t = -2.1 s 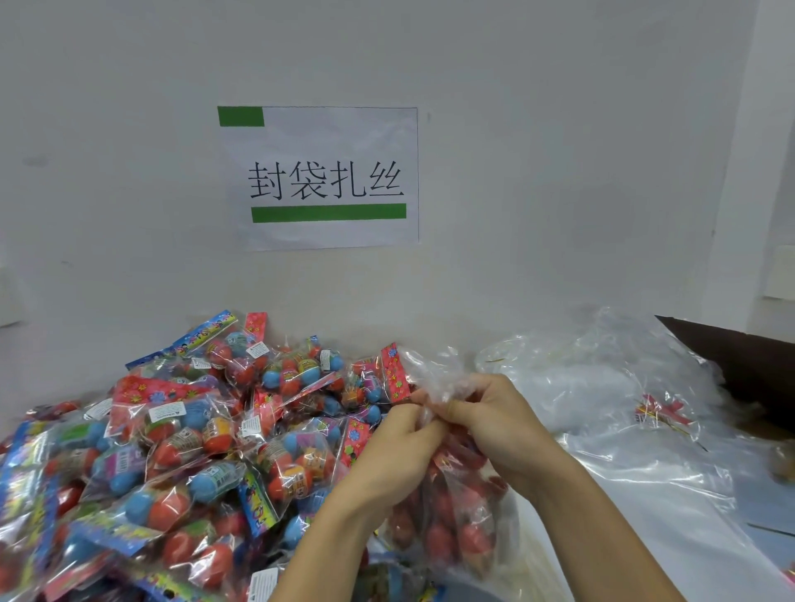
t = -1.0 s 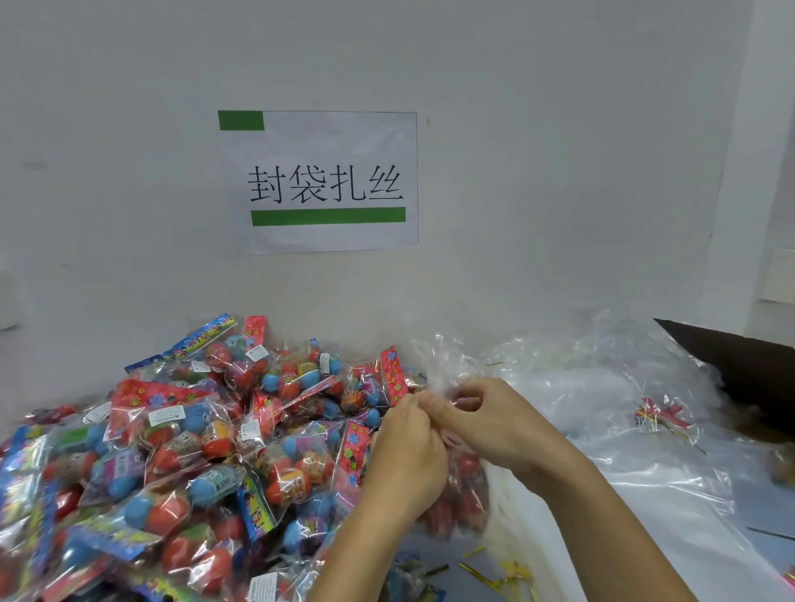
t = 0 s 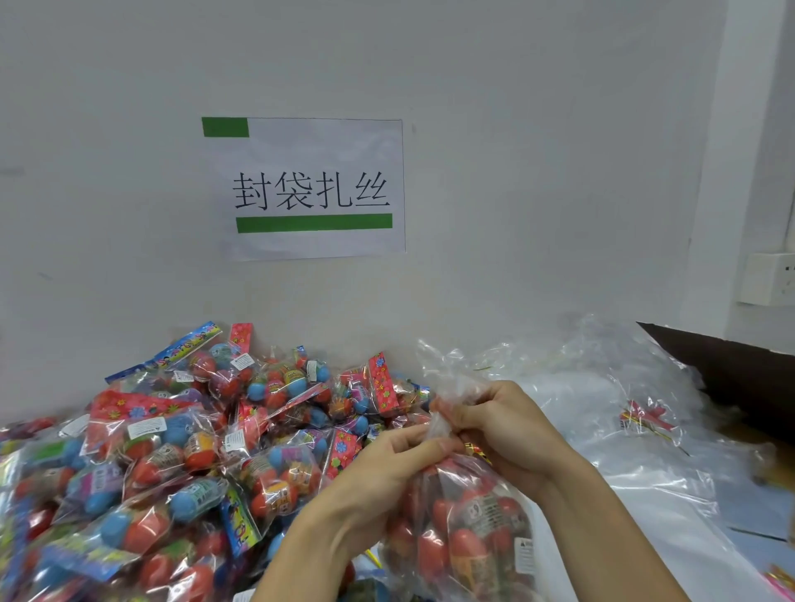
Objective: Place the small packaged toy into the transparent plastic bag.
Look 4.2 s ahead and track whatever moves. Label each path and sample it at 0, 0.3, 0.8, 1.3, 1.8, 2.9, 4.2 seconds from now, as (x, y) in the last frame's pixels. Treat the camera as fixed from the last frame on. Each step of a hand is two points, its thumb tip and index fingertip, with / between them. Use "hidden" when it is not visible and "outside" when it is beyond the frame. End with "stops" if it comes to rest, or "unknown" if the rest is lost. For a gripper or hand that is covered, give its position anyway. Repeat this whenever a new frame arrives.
clear plastic bag filled with toy eggs: (462, 521) (459, 522) (471, 508) (472, 509) (460, 481) (452, 495) (481, 467)
left hand: (460, 445)/(465, 454) (453, 446)/(464, 454) (440, 416)/(456, 438) (448, 415)/(470, 434) (424, 408)/(448, 418) (441, 415)/(459, 431) (459, 413)/(440, 378)
right hand: (430, 411)/(432, 432) (430, 412)/(438, 435) (438, 405)/(435, 421) (439, 402)/(437, 412) (418, 394)/(425, 427) (425, 396)/(431, 422) (450, 387)/(454, 396)

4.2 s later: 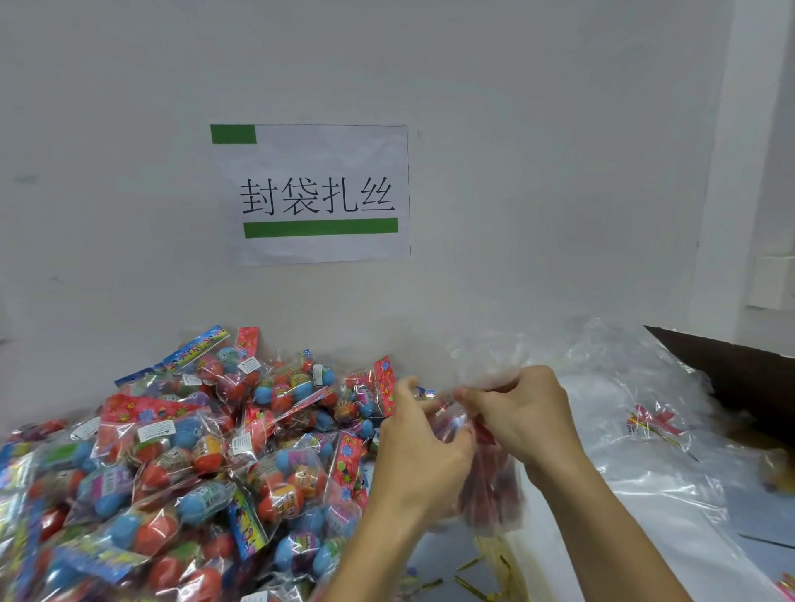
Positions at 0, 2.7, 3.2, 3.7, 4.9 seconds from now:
clear plastic bag filled with toy eggs: (487, 472) (397, 438) (447, 434) (453, 444) (458, 482)
right hand: (455, 392)/(459, 400) (438, 368)/(438, 389) (468, 349)/(478, 388) (456, 362)/(480, 405) (434, 387)/(435, 413)

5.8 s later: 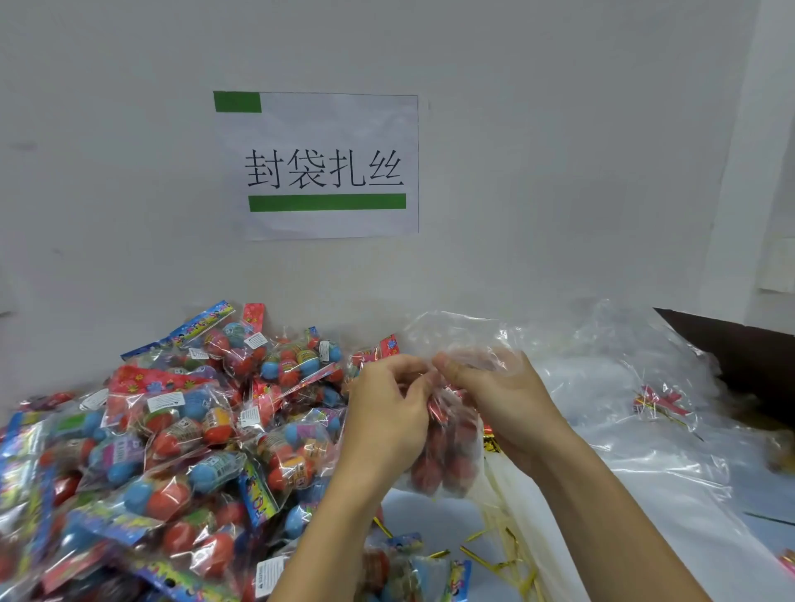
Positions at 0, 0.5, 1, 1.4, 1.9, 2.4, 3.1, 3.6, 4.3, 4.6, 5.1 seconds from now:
clear plastic bag filled with toy eggs: (447, 437) (409, 412) (375, 381) (381, 386) (389, 393) (419, 421) (443, 428) (441, 427) (446, 434) (450, 438) (459, 441)
gold wire twist tie: hidden (450, 481) (442, 478) (440, 476) (455, 419) (474, 347) (414, 363) (409, 362) (422, 363) (432, 366) (441, 368)
left hand: (436, 367)/(451, 372) (382, 341)/(393, 358) (333, 315)/(344, 327) (344, 319)/(354, 332) (354, 322)/(364, 334) (398, 343)/(405, 356) (424, 351)/(432, 353) (421, 353)/(433, 354) (435, 357)/(444, 356) (441, 359)/(448, 361) (452, 369)/(448, 360)
right hand: (435, 359)/(432, 364) (478, 459)/(480, 466) (431, 475)/(433, 463) (432, 466)/(427, 468) (443, 432)/(441, 442) (488, 342)/(488, 340) (436, 364)/(432, 358) (436, 366)/(431, 360) (448, 367)/(435, 361) (449, 374)/(437, 375) (452, 377)/(438, 377)

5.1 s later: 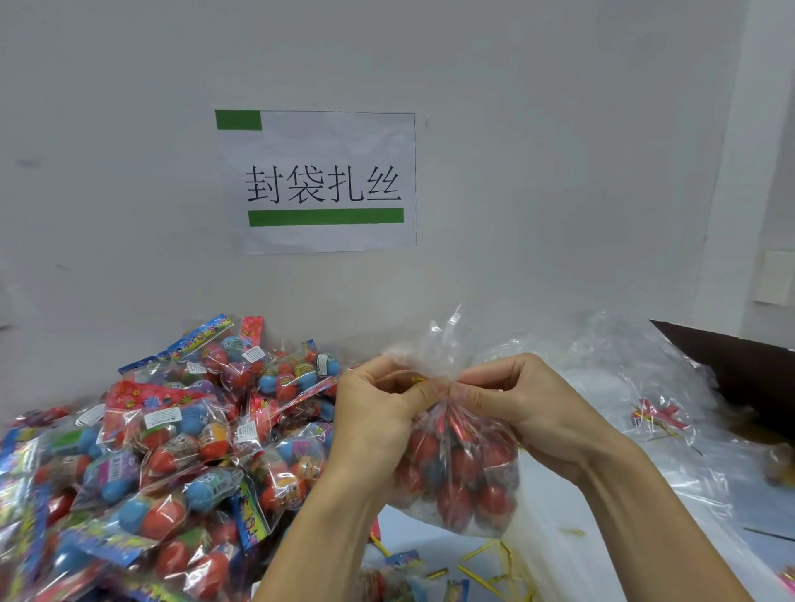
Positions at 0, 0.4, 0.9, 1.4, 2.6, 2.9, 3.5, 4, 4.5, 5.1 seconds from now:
clear plastic bag filled with toy eggs: (456, 457) (459, 454) (467, 458) (470, 460) (455, 444) (448, 452) (449, 442) (456, 440) (460, 446) (493, 408)
gold wire twist tie: (437, 384) (448, 381) (450, 374) hidden (426, 369) (428, 382) (432, 375) (445, 366) (439, 378) (505, 324)
left hand: (448, 384)/(444, 375) (452, 392)/(444, 379) (450, 385)/(443, 353) (437, 380)/(457, 370) (434, 368)/(442, 390) (419, 385)/(423, 394) (417, 360)/(423, 372) (438, 363)/(447, 370) (435, 377)/(447, 403) (460, 373)/(471, 378)
right hand: (448, 392)/(434, 393) (444, 384)/(436, 390) (460, 372)/(466, 400) (456, 378)/(456, 404) (443, 370)/(439, 381) (431, 378)/(430, 385) (442, 369)/(439, 381) (450, 362)/(446, 371) (444, 367)/(442, 379) (513, 316)/(506, 334)

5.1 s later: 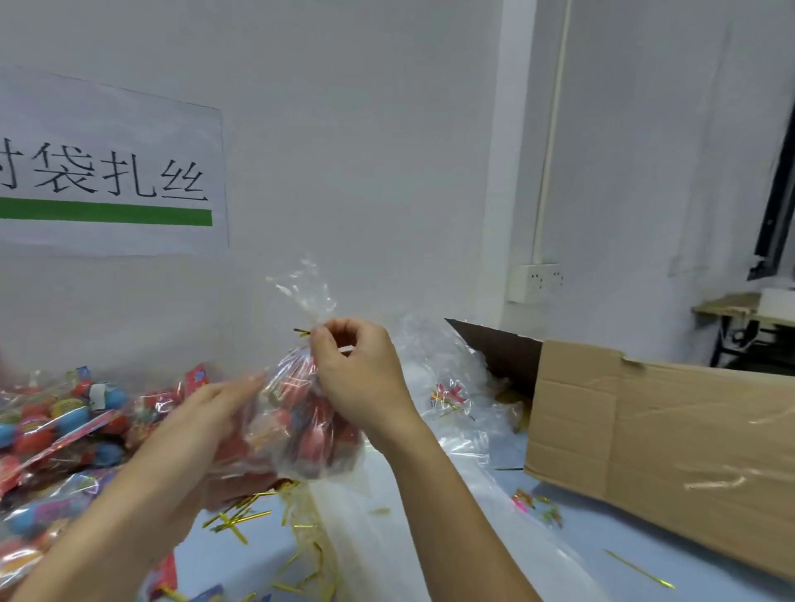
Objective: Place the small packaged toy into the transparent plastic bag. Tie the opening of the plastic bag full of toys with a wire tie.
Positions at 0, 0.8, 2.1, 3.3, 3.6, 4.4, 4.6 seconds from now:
clear plastic bag filled with toy eggs: (296, 416) (620, 304) hidden hidden hidden hidden hidden
empty clear plastic bag: (397, 534) (397, 534) (445, 553) (356, 332) (332, 318) (257, 341) (224, 384)
left hand: (263, 385)/(278, 388) (242, 385)/(269, 387) (339, 451)/(348, 450) (384, 558)/(393, 494) (438, 579)/(469, 580) (182, 462)/(209, 441) (179, 398)/(137, 348)
right hand: (312, 325)/(305, 343) (668, 302)/(658, 323) (383, 470)/(384, 475) (353, 256)/(355, 253) (333, 272)/(340, 262) (300, 303)/(307, 307) (280, 321)/(295, 328)

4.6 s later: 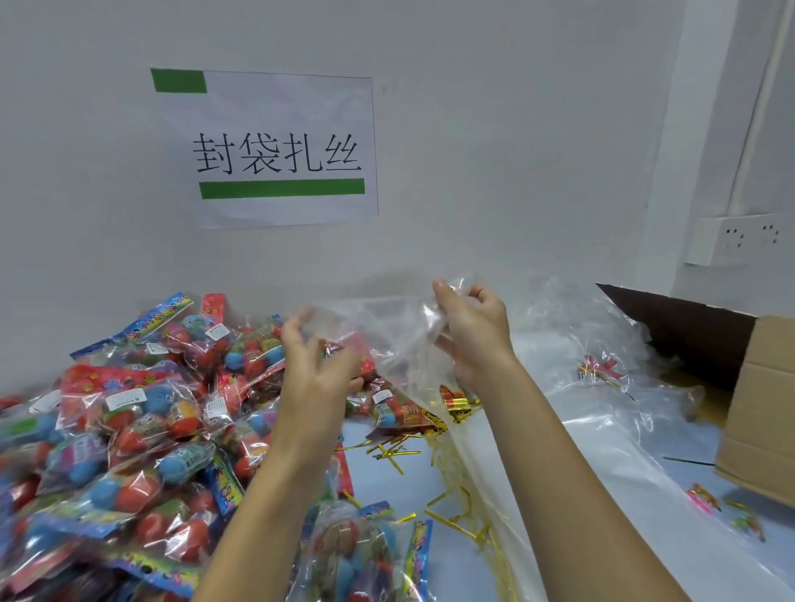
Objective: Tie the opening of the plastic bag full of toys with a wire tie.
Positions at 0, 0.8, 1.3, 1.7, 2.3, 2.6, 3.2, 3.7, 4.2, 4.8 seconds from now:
empty clear plastic bag: (391, 335) (364, 391) (371, 386) (329, 404) (327, 418) (348, 420) (283, 356) (336, 372) (365, 353) (409, 347)
left hand: (362, 343)/(327, 300) (284, 327)/(253, 289) (330, 349)/(341, 351) (321, 340)/(326, 354) (313, 330)/(316, 336) (315, 326)/(319, 326) unknown
right hand: (433, 282)/(444, 288) (428, 329)/(447, 297) (419, 300)/(432, 283) (366, 323)/(383, 301) (321, 361)/(326, 362) (333, 357)/(338, 354) (370, 350)/(373, 326) (428, 331)/(427, 349) (471, 323)/(471, 330) (390, 294)/(419, 311)

